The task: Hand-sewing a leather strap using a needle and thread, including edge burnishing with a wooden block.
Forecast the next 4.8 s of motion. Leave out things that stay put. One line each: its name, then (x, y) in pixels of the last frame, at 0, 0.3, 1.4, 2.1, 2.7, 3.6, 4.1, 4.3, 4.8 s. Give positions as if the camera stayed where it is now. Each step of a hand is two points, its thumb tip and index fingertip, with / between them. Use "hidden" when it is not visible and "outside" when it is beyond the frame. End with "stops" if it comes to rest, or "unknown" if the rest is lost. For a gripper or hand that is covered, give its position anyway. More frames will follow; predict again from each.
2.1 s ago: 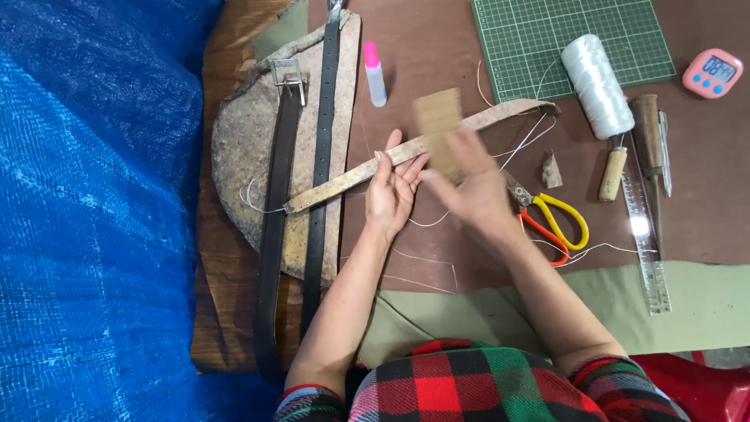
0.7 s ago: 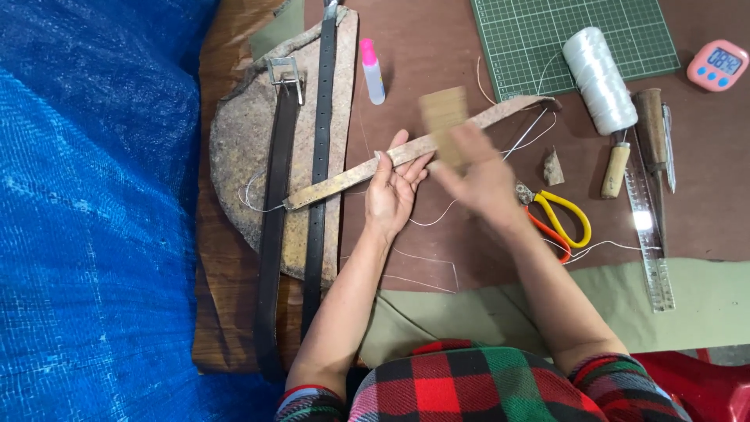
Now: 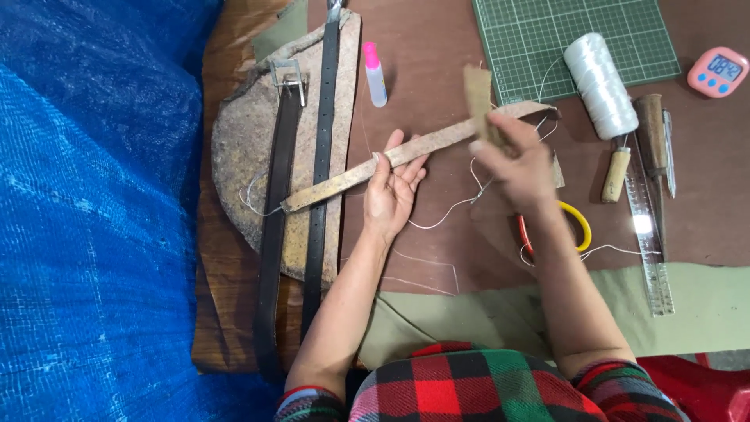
tan leather strap: (415, 148) (415, 146) (465, 123) (468, 124) (467, 121) (469, 127) (468, 126) (462, 122) (463, 123)
sandpaper sheet: (486, 127) (477, 150) (443, 146) (447, 141) (453, 144) (465, 141) (458, 143) (414, 168) (410, 173)
left hand: (379, 154)/(396, 132) (379, 153)/(395, 130) (384, 151)/(399, 134) (376, 151)/(403, 135) (377, 151)/(405, 134) (372, 154)/(405, 138) (372, 153)/(405, 137) (368, 155)/(402, 148) (367, 148)/(407, 149)
right hand: (472, 149)/(490, 118) (482, 138)/(455, 134) (418, 182)/(432, 147) (429, 169)/(448, 128) (433, 173)/(450, 129) (443, 167)/(464, 125) (433, 171)/(453, 129) (400, 202)/(410, 160) (400, 208)/(407, 164)

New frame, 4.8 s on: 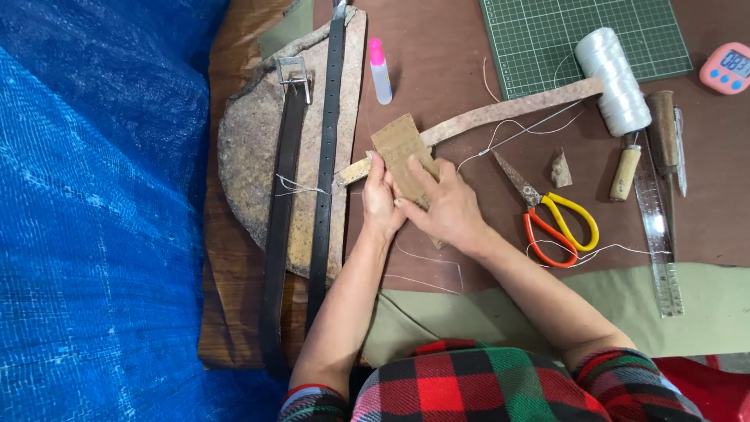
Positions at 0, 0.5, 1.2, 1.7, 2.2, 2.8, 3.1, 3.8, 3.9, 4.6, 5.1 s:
tan leather strap: (466, 121) (463, 121) (435, 138) (426, 141) (426, 140) (425, 143) (422, 146) (399, 146) stops
sandpaper sheet: (414, 171) (463, 132) (423, 158) (428, 160) (441, 150) (433, 154) (469, 144) (465, 152) (468, 150) (498, 132) (495, 132)
left hand: (371, 146)/(410, 148) (361, 148)/(400, 132) (388, 155)/(401, 147) (376, 148)/(394, 136) (379, 149)/(398, 137) (381, 149)/(398, 142) (378, 147)/(401, 139) (390, 149)/(382, 135) stops
right hand: (403, 206)/(410, 162) (460, 140)/(463, 117) (417, 193)/(426, 149) (420, 199)/(430, 155) (433, 184)/(444, 145) (425, 190)/(433, 151) (454, 164)/(469, 136) (452, 180)/(464, 146) (454, 176)/(468, 144) (481, 150)/(497, 124) (477, 155)/(494, 126)

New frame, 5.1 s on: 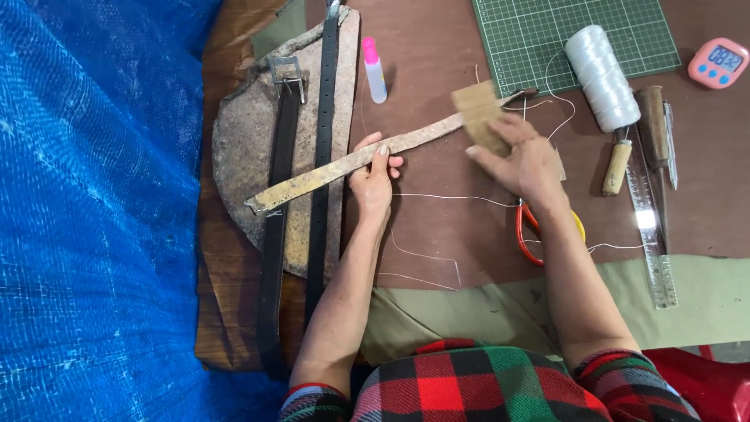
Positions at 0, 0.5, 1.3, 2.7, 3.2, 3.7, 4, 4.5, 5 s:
tan leather strap: (393, 145) (393, 144) (389, 145) (391, 146) (392, 146) (392, 147) (421, 132) (435, 132) (443, 129)
sandpaper sheet: (489, 131) (477, 139) (472, 140) (471, 139) (476, 138) (442, 153) (467, 145) (442, 152) (430, 156)
left hand: (383, 146)/(379, 134) (383, 147)/(379, 133) (383, 146)/(378, 133) (386, 147)/(379, 135) (388, 146)/(381, 133) (390, 146)/(383, 133) (355, 143)/(361, 134) (371, 144)/(377, 134) (377, 142)/(381, 132)
right hand: (472, 154)/(487, 125) (463, 164)/(477, 131) (455, 166)/(468, 135) (454, 169)/(467, 141) (458, 165)/(471, 136) (429, 182)/(439, 150) (453, 169)/(464, 139) (431, 179)/(439, 150) (419, 185)/(429, 154)

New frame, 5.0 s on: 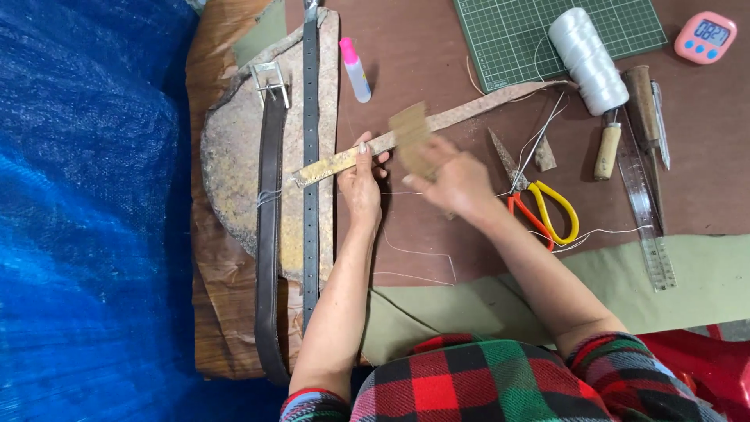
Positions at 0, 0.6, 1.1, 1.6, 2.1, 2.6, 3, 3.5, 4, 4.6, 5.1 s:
tan leather strap: (429, 124) (431, 122) (443, 108) (449, 103) (450, 101) (448, 99) (444, 104) (437, 108) (435, 124) (416, 129) (398, 133)
sandpaper sheet: (418, 152) (436, 147) (441, 137) (434, 136) (424, 138) (400, 140) (424, 134) (453, 120) (466, 122) (479, 122) (425, 149)
left hand: (363, 142)/(367, 131) (300, 155)/(317, 125) (327, 144)/(344, 118) (332, 145)/(354, 120) (333, 146)/(360, 122) (332, 147)/(364, 125) (360, 142)/(363, 128) (348, 142)/(362, 130) (338, 147)/(358, 137) (314, 155)/(337, 142) (347, 148)/(348, 137)
right hand: (409, 182)/(417, 151) (419, 172)/(430, 138) (424, 160)/(436, 130) (417, 163)/(426, 132) (406, 167)/(412, 135) (389, 177)/(392, 142) (415, 160)/(422, 129) (439, 148)/(448, 114) (448, 139)/(460, 116) (461, 146)/(475, 115) (416, 179)/(423, 144)

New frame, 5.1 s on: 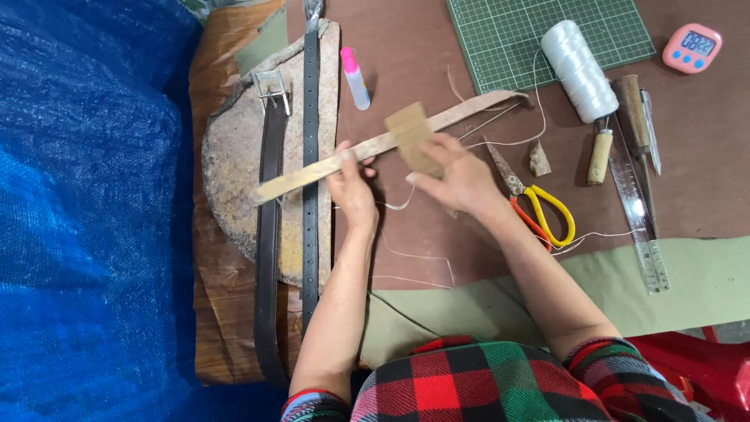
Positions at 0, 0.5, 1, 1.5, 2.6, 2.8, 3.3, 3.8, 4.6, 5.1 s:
tan leather strap: (395, 137) (377, 142) (390, 139) (391, 137) (394, 132) (401, 135) (392, 144) (388, 147) stops
sandpaper sheet: (422, 152) (433, 135) (461, 120) (645, 95) (639, 117) stops
left hand: (345, 152)/(346, 141) (324, 151)/(330, 145) (336, 151)/(340, 145) (336, 149)/(341, 143) (337, 147)/(347, 140) (358, 146)/(352, 136) (374, 147)/(366, 136) (338, 150)/(364, 138) (374, 149)/(360, 138) (369, 149)/(352, 137)
right hand: (413, 182)/(420, 148) (423, 168)/(430, 134) (446, 151)/(461, 118) (617, 106)/(646, 92) (491, 103)/(491, 111) (496, 107)/(498, 111) (501, 103)/(498, 107) (491, 112)/(488, 112) (491, 110)/(496, 122) (489, 112)/(488, 115)

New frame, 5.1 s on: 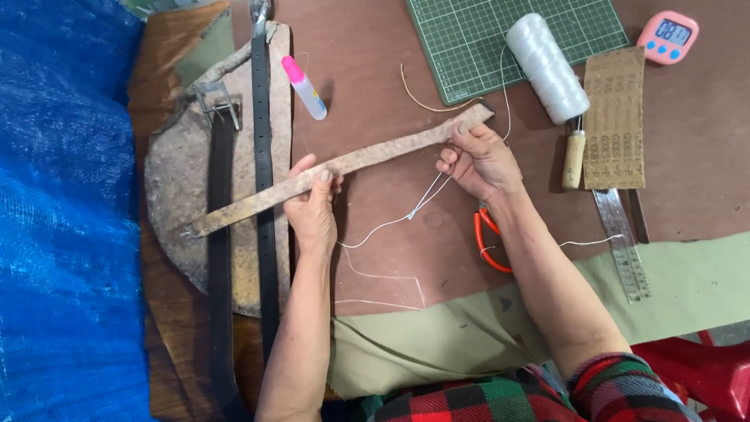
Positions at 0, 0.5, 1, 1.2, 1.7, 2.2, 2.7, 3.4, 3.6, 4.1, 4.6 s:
tan leather strap: (346, 163) (300, 177) (505, 81) (497, 86) (479, 81) (441, 83) (446, 113) (458, 111) (451, 107) (445, 103) (456, 111)
long needle with white thread: (430, 189) (430, 189) (430, 189) (430, 189) (430, 189) (410, 201) (390, 212) (380, 199) (384, 209) (414, 246) (412, 255)
left hand: (328, 170)/(310, 157) (321, 172)/(318, 158) (410, 161)/(414, 135) (413, 208)/(427, 206) (440, 247)/(429, 217) (420, 233)/(413, 212) (371, 218)/(376, 209) (368, 202)/(347, 188) (341, 193)/(332, 184) (337, 187)/(334, 181) (358, 197)/(353, 185)
right hand: (454, 125)/(453, 128) (470, 157)/(462, 120) (473, 166)/(458, 149) (471, 151)/(457, 131) (451, 129)/(447, 118) (440, 136)/(430, 145) (400, 211)/(384, 210) (388, 203)/(373, 200) (391, 221)/(371, 199) (403, 243)/(390, 239) (388, 197)/(373, 188)

